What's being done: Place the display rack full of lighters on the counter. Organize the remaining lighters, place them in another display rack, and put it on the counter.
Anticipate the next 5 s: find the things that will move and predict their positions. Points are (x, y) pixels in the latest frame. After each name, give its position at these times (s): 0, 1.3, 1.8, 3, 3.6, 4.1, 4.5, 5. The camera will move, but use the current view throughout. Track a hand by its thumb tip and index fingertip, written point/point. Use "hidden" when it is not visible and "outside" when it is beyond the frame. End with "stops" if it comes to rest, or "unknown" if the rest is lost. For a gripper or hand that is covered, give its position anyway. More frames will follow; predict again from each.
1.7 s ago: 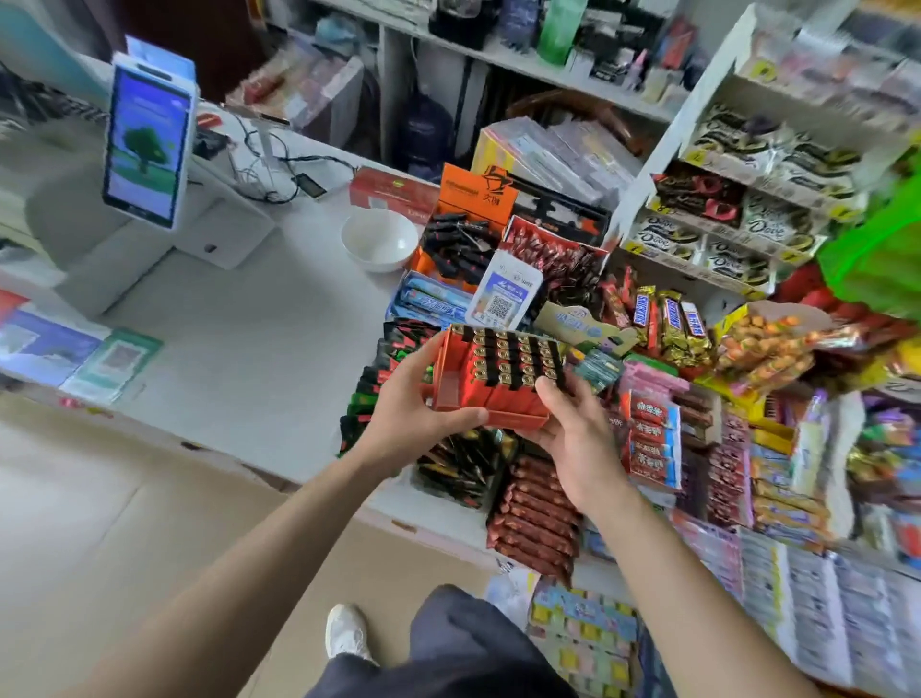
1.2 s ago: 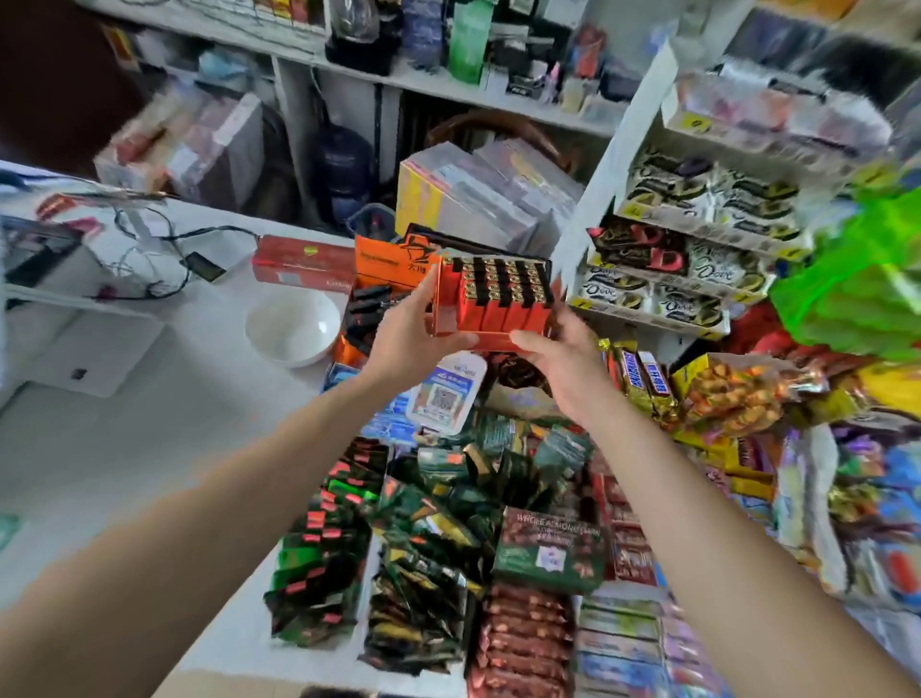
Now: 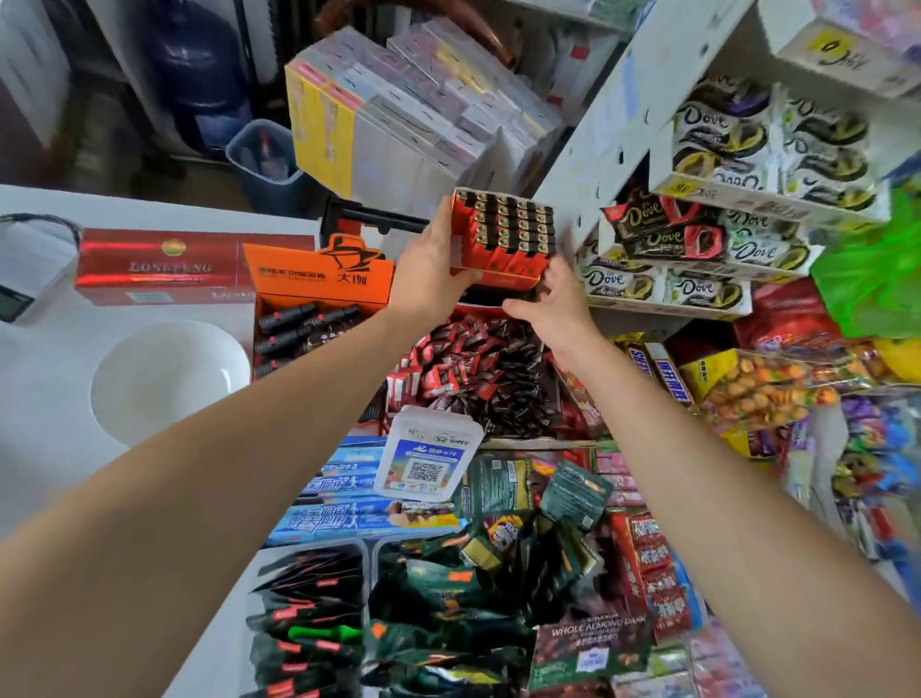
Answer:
left hand: (476, 271)/(450, 195) (571, 567)/(577, 551) outside outside outside outside outside outside
right hand: (503, 309)/(524, 267) (673, 627)/(675, 577) outside outside outside outside outside outside

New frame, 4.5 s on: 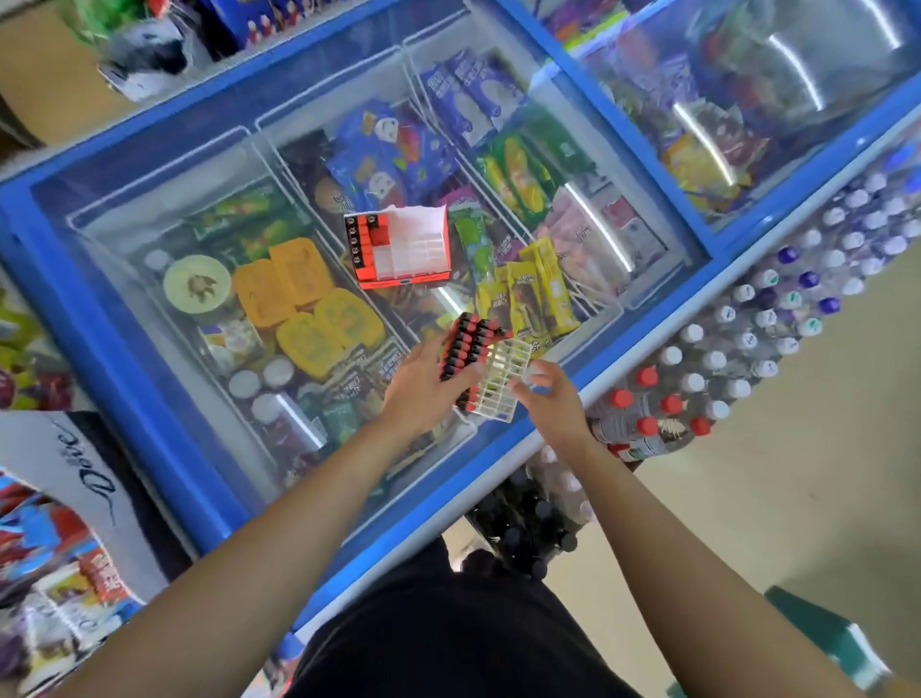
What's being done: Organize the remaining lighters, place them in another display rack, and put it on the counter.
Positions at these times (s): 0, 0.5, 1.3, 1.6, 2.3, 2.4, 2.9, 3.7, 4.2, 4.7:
red box with few lighters: (399, 246) (397, 246) (410, 265) (465, 348) (528, 541) (520, 578) outside outside outside outside
clear plastic rack with lighters: (485, 367) (481, 369) (484, 369) (491, 395) (491, 395) (491, 395) (491, 395) hidden hidden hidden
left hand: (483, 363)/(450, 325) (394, 282)/(340, 231) (404, 322)/(361, 265) (428, 404)/(421, 328) (553, 657)/(492, 562) (547, 681)/(479, 602) outside outside outside unknown
right hand: (511, 375)/(532, 361) (501, 372)/(528, 358) (521, 366)/(538, 343) (544, 339)/(541, 304) (593, 493)/(560, 505) (587, 535)/(542, 534) outside outside outside outside

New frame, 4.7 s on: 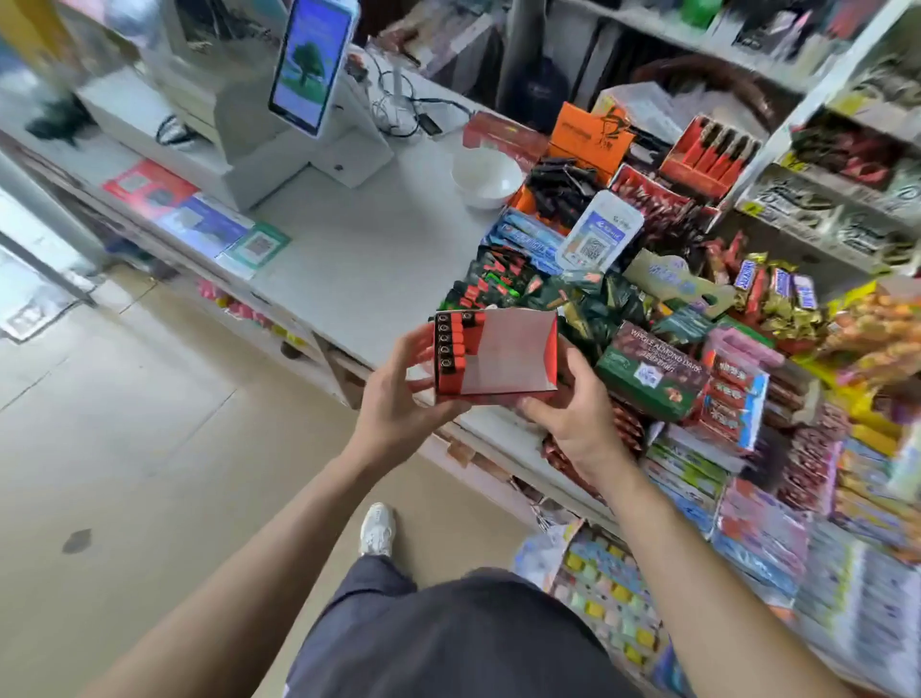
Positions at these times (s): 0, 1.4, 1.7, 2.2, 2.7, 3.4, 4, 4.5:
red box with few lighters: (497, 354) (654, 80) (666, 68) (651, 112) (651, 120) (646, 116) (646, 116) hidden
left hand: (468, 403)/(434, 328) (620, 98)/(631, 43) (635, 85)/(647, 35) (621, 122)/(636, 72) (631, 110)/(639, 92) (621, 104)/(630, 98) (614, 320)/(625, 320) (618, 618)/(629, 621)
right hand: (518, 400)/(541, 343) (654, 119)/(705, 87) (679, 111)/(713, 68) (675, 141)/(697, 106) (671, 146)/(697, 105) (651, 144)/(668, 127) (641, 396)/(657, 395) outside

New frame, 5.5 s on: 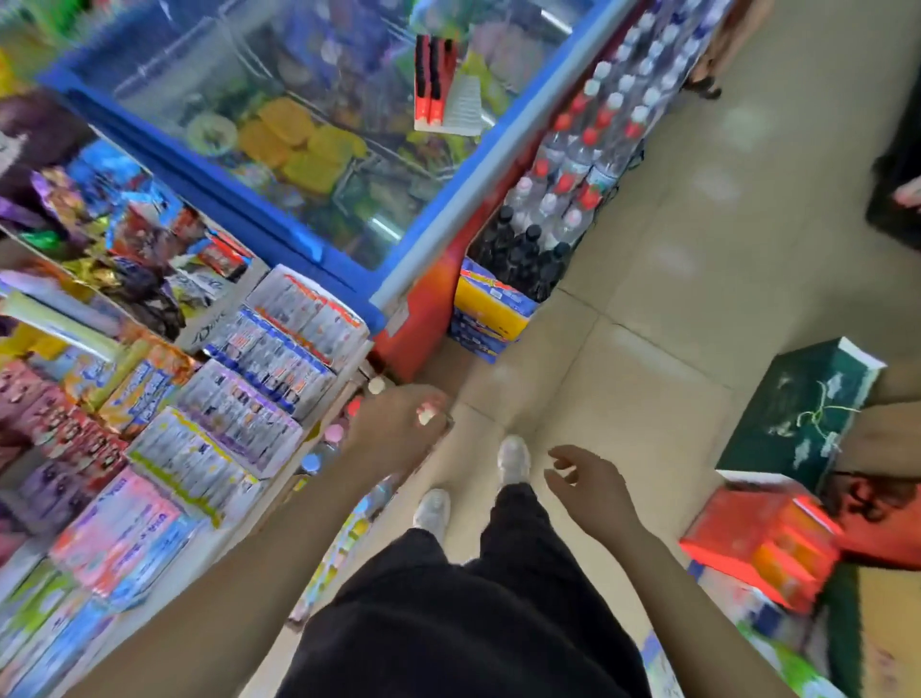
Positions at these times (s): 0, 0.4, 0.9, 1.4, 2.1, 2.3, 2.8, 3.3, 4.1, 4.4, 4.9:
clear plastic rack with lighters: (446, 89) (446, 89) (446, 89) (448, 98) (451, 117) (458, 123) (480, 155) (458, 206) (349, 525) outside outside
left hand: (442, 416)/(446, 407) (486, 303)/(488, 295) (432, 192)/(435, 184) (442, 59)/(415, 64) (452, 57)/(423, 83) (462, 79)/(433, 90) (494, 111)/(449, 131) (511, 191)/(452, 191) (405, 571)/(306, 612) outside outside
right hand: (545, 471)/(545, 458) (585, 304)/(576, 295) (511, 148)/(507, 143) (482, 117)/(490, 109) (484, 115)/(484, 103) (494, 111)/(490, 92) (523, 137)/(510, 119) (505, 178)/(482, 161) (392, 498)/(341, 483) (297, 670)/(249, 661) outside

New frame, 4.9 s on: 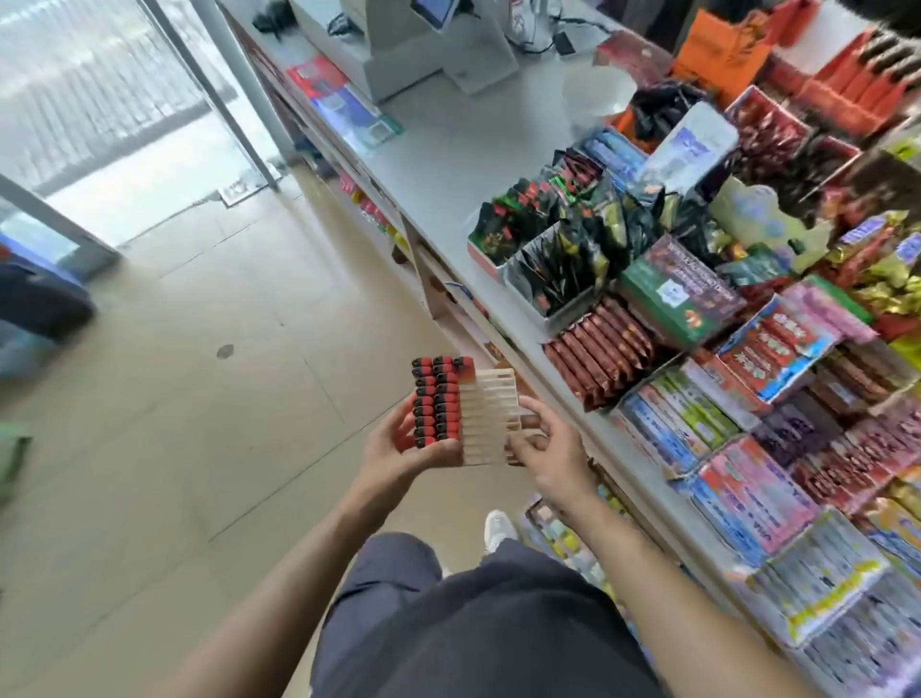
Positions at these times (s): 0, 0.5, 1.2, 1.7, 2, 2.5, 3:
clear plastic rack with lighters: (466, 412) (383, 243) (439, 150) (490, 143) (492, 123) (541, 111) (549, 107)
left hand: (461, 446)/(438, 397) (362, 254)/(364, 232) (418, 149)/(431, 149) (460, 146)/(486, 124) (475, 141)/(493, 115) (519, 133)/(538, 102) (523, 128)/(544, 102)
right hand: (510, 440)/(514, 402) (423, 276)/(430, 250) (451, 186)/(465, 171) (485, 178)/(517, 175) (483, 162)/(506, 154) (490, 169)/(524, 165) (495, 166)/(526, 164)

